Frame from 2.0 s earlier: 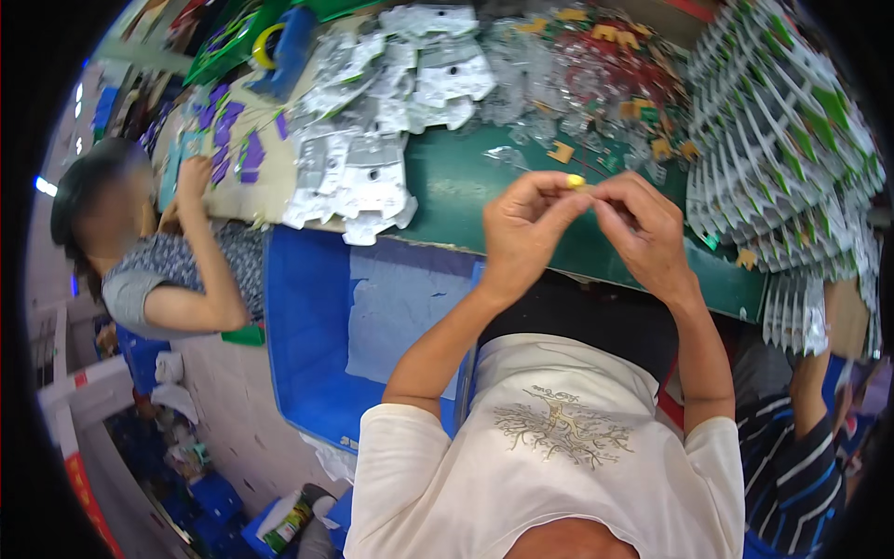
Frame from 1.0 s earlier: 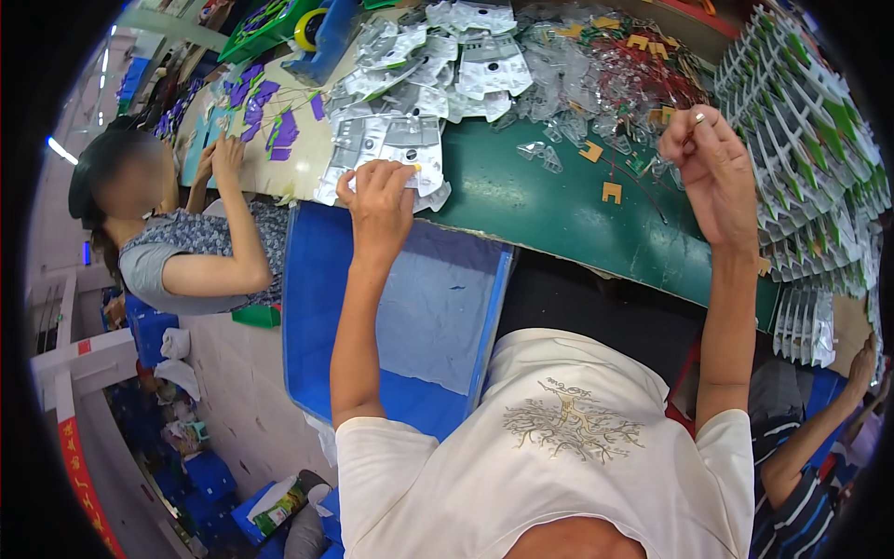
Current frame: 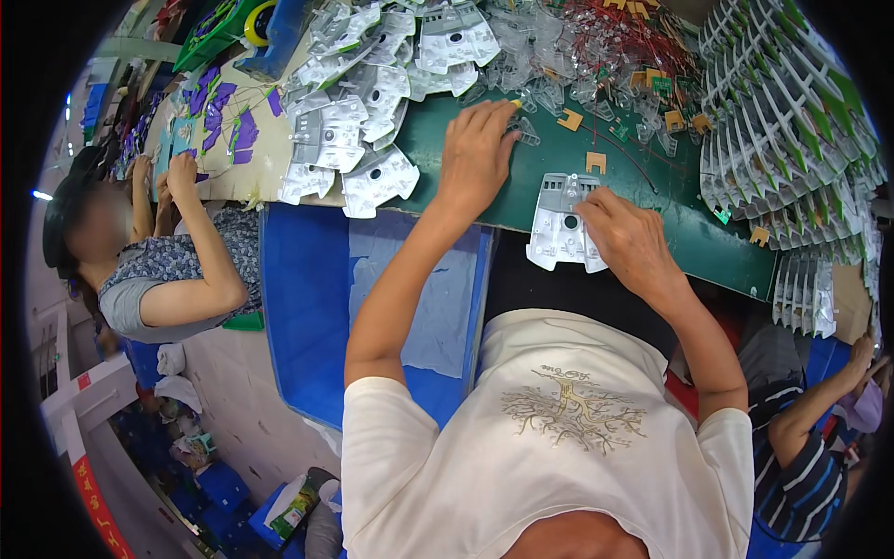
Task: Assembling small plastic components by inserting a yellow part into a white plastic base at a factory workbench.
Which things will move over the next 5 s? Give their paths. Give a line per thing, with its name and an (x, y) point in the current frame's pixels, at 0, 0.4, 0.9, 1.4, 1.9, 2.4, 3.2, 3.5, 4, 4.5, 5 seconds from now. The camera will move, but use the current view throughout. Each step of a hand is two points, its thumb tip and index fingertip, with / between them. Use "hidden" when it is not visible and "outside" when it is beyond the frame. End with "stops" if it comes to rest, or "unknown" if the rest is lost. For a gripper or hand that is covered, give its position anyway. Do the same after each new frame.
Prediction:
white plastic base: (567, 221) (571, 221) (575, 227) (578, 225) (582, 226) (589, 225) (832, 300) stops
small wired circuit board: hidden hidden hidden hidden (574, 230) (566, 245) (814, 302) hidden hidden hidden hidden
small wired circuit board: (617, 129) (617, 129) (617, 129) (617, 129) (617, 129) (617, 129) (617, 129) (617, 129) (617, 129) (594, 132) (659, 319)
clear plastic piece: (527, 131) (521, 162) (570, 190) (569, 183) hidden hidden hidden hidden hidden hidden hidden
left hand: (514, 136)/(518, 110) (499, 196)/(520, 175) (554, 220)/(565, 205) (561, 221)/(570, 190) (562, 224)/(595, 183) (565, 214)/(595, 172) (602, 227)/(617, 208) (594, 232)/(605, 216) (563, 245)/(571, 232) (562, 227)/(567, 216) (633, 223)/(640, 198)
right hand: (596, 224)/(590, 215) (600, 224)/(587, 210) (594, 219)/(589, 210) (590, 243)/(599, 215) (614, 256)/(599, 242) (636, 241)/(641, 224) (838, 328)/(839, 322) (845, 345)/(845, 338) (636, 172)/(639, 160) (648, 166)/(658, 143) (700, 257)/(674, 294)

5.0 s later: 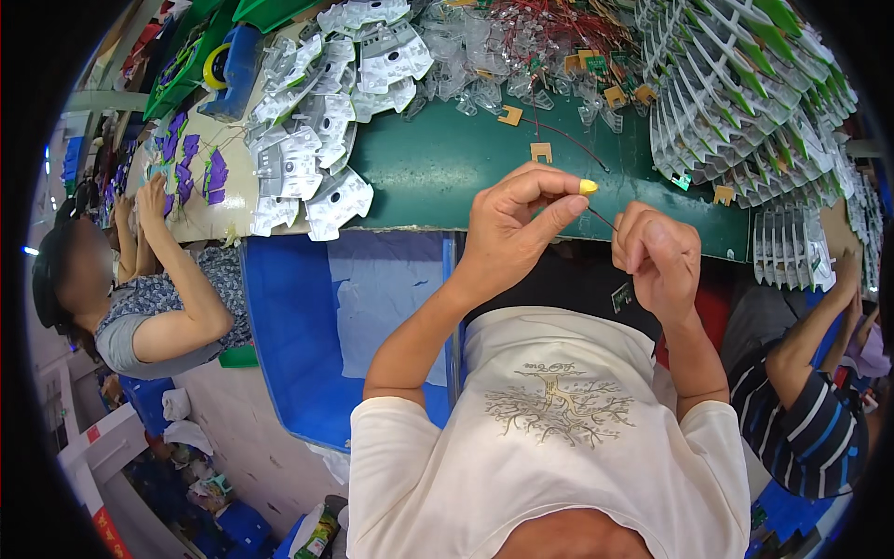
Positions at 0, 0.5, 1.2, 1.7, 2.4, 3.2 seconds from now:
white plastic base: (338, 203) (338, 203) (338, 203) (492, 211) (511, 211) (516, 218)
clear plastic piece: hidden hidden hidden hidden (425, 102) (507, 183)
left hand: (577, 206)/(581, 180) (571, 216)/(566, 197) (453, 233)/(431, 200) (497, 249)/(501, 235) (422, 118)/(425, 110) (483, 216)/(494, 196)
right hand: (650, 226)/(631, 269) (588, 221)/(588, 213) (571, 219)/(570, 216) (568, 214)/(569, 209) (543, 212)/(532, 200) (551, 214)/(533, 201)

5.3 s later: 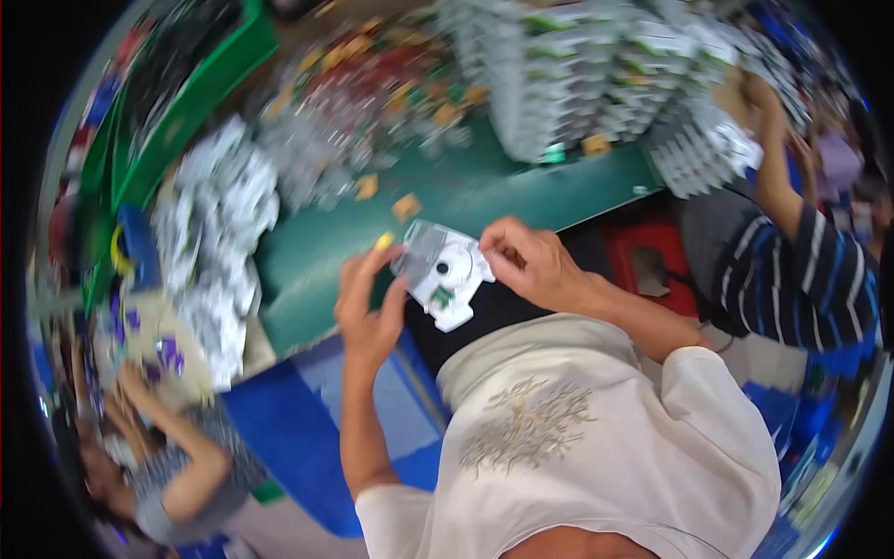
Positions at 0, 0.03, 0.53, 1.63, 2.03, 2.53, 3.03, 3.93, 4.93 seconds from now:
white plastic base: (444, 273) (461, 265) (756, 144) (748, 134) stops
white plastic base: (249, 182) (249, 182) (249, 182) (249, 182) (249, 182) (249, 182) (249, 182) (249, 182) (245, 161)
small wired circuit board: (441, 298) (459, 293) (728, 160) hidden hidden hidden hidden hidden hidden
small wired circuit board: (407, 208) (407, 208) (407, 208) (407, 208) (436, 210) hidden hidden hidden hidden
left hand: (399, 278)/(384, 240) (398, 276)/(383, 240) (445, 261)/(446, 237) (446, 266)/(444, 253) (443, 263)/(442, 251) (406, 223)/(403, 199) (399, 222)/(396, 203) (431, 256)/(428, 233) (250, 196)/(252, 169)
right hand: (491, 258)/(487, 244) (517, 251)/(514, 237) (781, 155)/(779, 147) (387, 146)/(395, 136) (395, 149)/(393, 143) (437, 142)/(427, 151) (463, 221)/(454, 219) (443, 254)/(434, 248) (449, 237)/(454, 236)

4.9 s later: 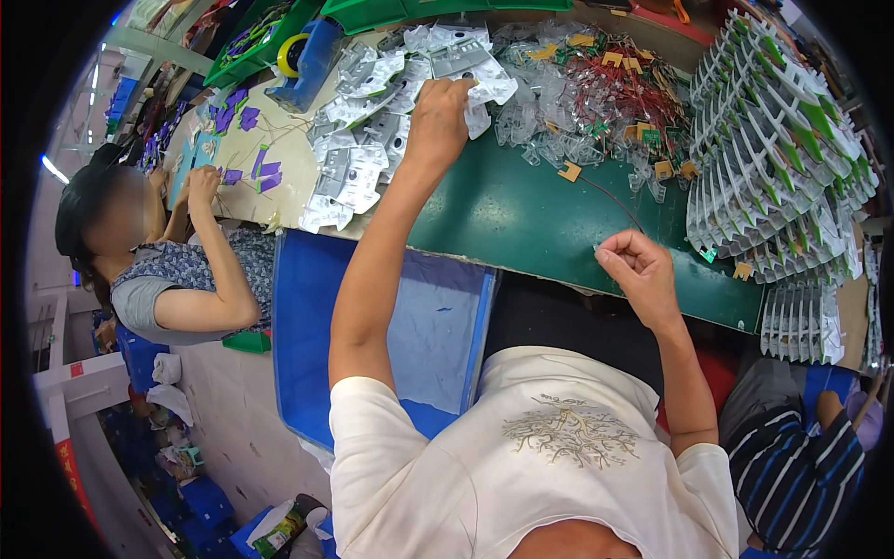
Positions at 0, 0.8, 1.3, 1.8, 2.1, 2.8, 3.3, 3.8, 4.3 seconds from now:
white plastic base: (475, 77) (568, 264) (570, 266) (573, 268) (575, 267) (579, 265) (580, 268) (595, 264) (791, 327)
small wired circuit board: hidden hidden hidden hidden hidden hidden (573, 270) (577, 274) (778, 331)
clear plastic piece: hidden hidden (593, 154) (571, 232) (569, 231) hidden hidden hidden hidden
left hand: (453, 105)/(472, 87) (560, 258)/(568, 245) (568, 174)/(583, 160) (551, 261)/(566, 250) (563, 266)/(570, 250) (562, 263)/(597, 232) (557, 263)/(598, 234) (565, 252)/(599, 227) (555, 227)/(567, 211)
right hand: (599, 254)/(601, 255) (586, 262)/(586, 254) (599, 271)/(584, 255) (595, 267)/(585, 254) (593, 260)/(598, 251) (601, 279)/(605, 263) (594, 300)/(584, 288) (629, 283)/(635, 269) (813, 363)/(817, 357)

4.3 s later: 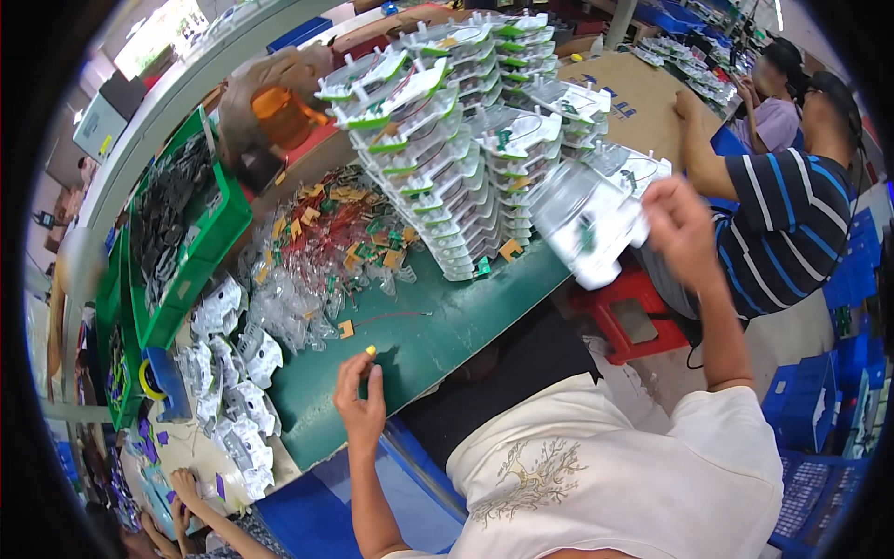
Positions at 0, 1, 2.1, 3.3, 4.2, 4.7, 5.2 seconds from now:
white plastic base: (590, 221) (621, 167) (621, 167) (621, 167) hidden hidden hidden
white plastic base: (258, 355) (258, 355) (258, 355) (258, 355) (258, 355) (252, 355) (372, 388)
small wired circuit board: (345, 328) (345, 328) (358, 356) hidden hidden hidden hidden
left hand: (371, 372)/(366, 357) (384, 359)/(380, 350) (389, 365)/(387, 357) (416, 359)/(406, 349) (421, 376)/(418, 358) (279, 364)/(266, 344) (405, 404)/(391, 387)
right hand: (638, 211)/(636, 203) (606, 121)/(601, 107) (406, 325)/(410, 320) (430, 349)/(423, 339) (428, 372)/(421, 372) (422, 350)/(421, 347) (422, 347)/(421, 342)

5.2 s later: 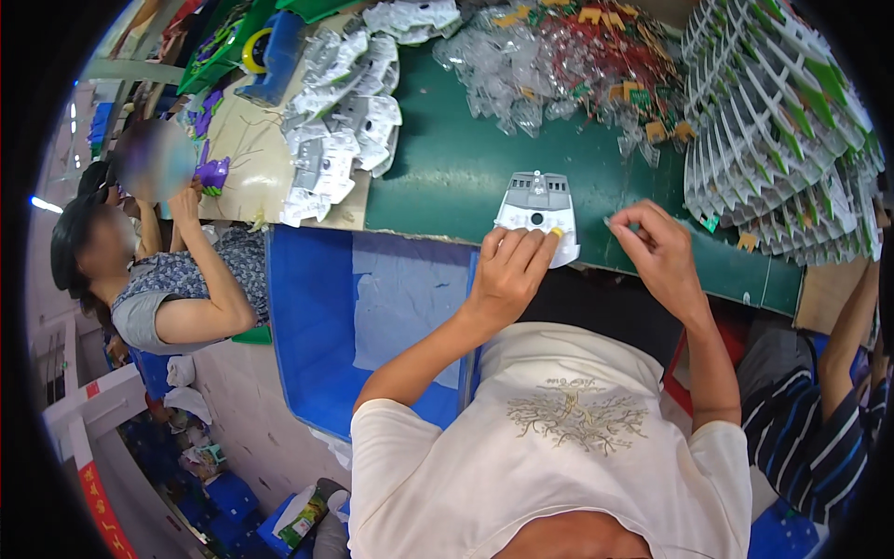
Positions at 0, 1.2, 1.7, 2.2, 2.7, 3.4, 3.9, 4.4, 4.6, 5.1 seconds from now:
white plastic base: (536, 218) (561, 241) (562, 243) (565, 244) (567, 244) (573, 245) (572, 245) (565, 245) (582, 246) (728, 299)
small wired circuit board: hidden hidden hidden hidden hidden hidden (585, 284) (548, 258) (555, 257) hidden
clear plastic piece: hidden (505, 183) (544, 197) (555, 206) hidden hidden hidden hidden hidden hidden
left hand: (540, 257)/(548, 233) (501, 219)/(502, 203) (520, 225)/(529, 206) (549, 241)/(556, 225) (550, 236)/(561, 199) (554, 241)/(581, 202) (555, 239)/(581, 197) (541, 231)/(575, 198) (547, 226)/(578, 196) (543, 219)/(555, 206)
right hand: (616, 232)/(618, 227) (595, 245)/(577, 229) (593, 241)/(576, 227) (584, 232)/(585, 224) (578, 261)/(587, 234) (596, 277)/(584, 263) (610, 284)/(604, 279) (588, 278)/(586, 265) (623, 263)/(630, 253) (741, 332)/(744, 330)

